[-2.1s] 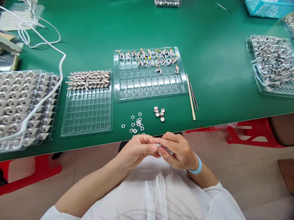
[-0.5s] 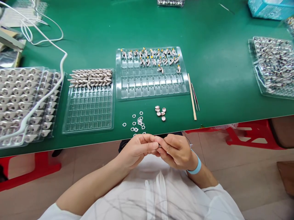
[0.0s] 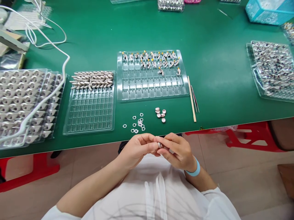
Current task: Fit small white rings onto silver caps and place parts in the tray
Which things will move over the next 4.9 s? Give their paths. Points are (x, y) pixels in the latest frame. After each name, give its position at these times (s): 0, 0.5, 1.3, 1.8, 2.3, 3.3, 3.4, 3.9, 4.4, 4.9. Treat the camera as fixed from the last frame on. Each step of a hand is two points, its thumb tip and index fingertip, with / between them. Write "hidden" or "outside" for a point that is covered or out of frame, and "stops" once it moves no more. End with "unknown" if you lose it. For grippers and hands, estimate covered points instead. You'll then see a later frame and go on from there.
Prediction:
small silver earbud-shaped part: (160, 145) (160, 141) (159, 139) (158, 136) (158, 137) (161, 136) stops
left hand: (159, 145)/(159, 144) (157, 143)/(162, 142) (159, 143)/(157, 138) (159, 137)/(159, 134) (155, 137)/(157, 135) (157, 140)/(161, 134) (158, 140)/(161, 135) (158, 140)/(161, 138) stops
right hand: (162, 150)/(158, 138) (163, 144)/(158, 137) (163, 143)/(159, 135) (162, 141)/(159, 132) (161, 142)/(159, 133) (164, 141)/(163, 132) (164, 140)/(163, 132) (165, 138)/(160, 134) (164, 137)/(160, 130) (165, 135)/(160, 131)

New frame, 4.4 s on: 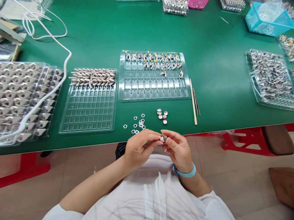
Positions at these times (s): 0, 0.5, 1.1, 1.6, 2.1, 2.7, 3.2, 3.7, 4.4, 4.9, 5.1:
small silver earbud-shaped part: (164, 139) (163, 138) (162, 138) (162, 138) (161, 141) (161, 143) (161, 144) stops
left hand: (160, 141)/(163, 140) (160, 142)/(162, 139) (160, 141)/(161, 139) (158, 142)/(160, 139) (157, 142)/(159, 141) (154, 145)/(160, 144) (153, 146)/(161, 145) (152, 145)/(161, 144) (154, 146)/(161, 143) stops
right hand: (167, 139)/(163, 132) (168, 137)/(162, 133) (167, 137)/(162, 132) (166, 139)/(161, 133) (165, 141)/(161, 136) (164, 145)/(160, 138) (165, 146)/(161, 138) stops

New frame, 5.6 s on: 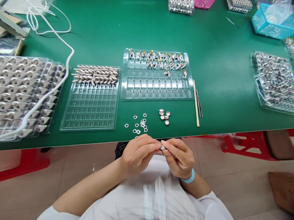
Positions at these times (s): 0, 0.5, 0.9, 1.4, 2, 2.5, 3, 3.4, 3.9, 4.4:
small silver earbud-shaped part: (163, 148) (162, 145) (161, 144) (160, 143) (161, 144) (161, 145) (162, 142) stops
right hand: (166, 151)/(165, 143) (166, 149)/(165, 140) (165, 148)/(163, 136) (164, 148)/(160, 135) (164, 148)/(160, 138) (163, 149)/(158, 139) (163, 148)/(159, 137) stops

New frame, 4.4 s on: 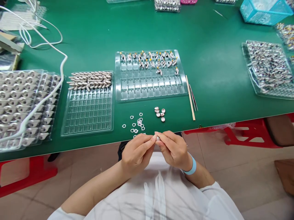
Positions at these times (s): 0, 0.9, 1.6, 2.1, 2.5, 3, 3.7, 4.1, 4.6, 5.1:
left hand: (152, 144)/(160, 140) (156, 144)/(155, 138) (155, 144)/(155, 135) (156, 144)/(157, 135) (155, 143)/(157, 139) (153, 143)/(161, 141) (154, 143)/(160, 140) (154, 145)/(160, 142) (155, 143)/(158, 139) (156, 145)/(159, 136)

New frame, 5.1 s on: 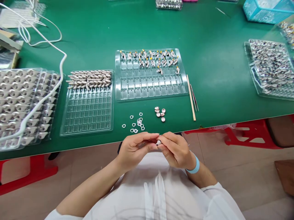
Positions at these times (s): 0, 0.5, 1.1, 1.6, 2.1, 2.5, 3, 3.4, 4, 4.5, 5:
left hand: (156, 146)/(159, 136) (159, 149)/(160, 137) (158, 149)/(160, 138) (157, 148)/(159, 138) (156, 148)/(160, 137) (156, 148)/(160, 138) (155, 146)/(159, 136) (156, 146)/(159, 129) (157, 148)/(159, 131) (157, 146)/(158, 131) (160, 151)/(163, 134)
right hand: (162, 147)/(156, 139) (162, 149)/(156, 143) (163, 152)/(156, 142) (161, 149)/(153, 144) (162, 149)/(154, 142) (161, 151)/(154, 141) (160, 148)/(154, 138) (162, 148)/(155, 138) (162, 148)/(155, 139) stops

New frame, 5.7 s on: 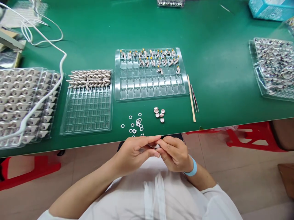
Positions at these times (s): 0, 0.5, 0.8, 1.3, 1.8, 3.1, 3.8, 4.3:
left hand: (157, 151)/(164, 138) (158, 149)/(164, 138) (157, 148)/(163, 137) (157, 146)/(160, 135) (165, 152)/(164, 132) (155, 146)/(160, 140) (153, 149)/(159, 141) (151, 150)/(157, 144)
right hand: (160, 152)/(156, 143) (161, 150)/(156, 143) (160, 150)/(154, 143) (158, 147)/(151, 139) (166, 150)/(162, 138) (165, 147)/(162, 139) (164, 147)/(161, 139) (163, 147)/(160, 141)

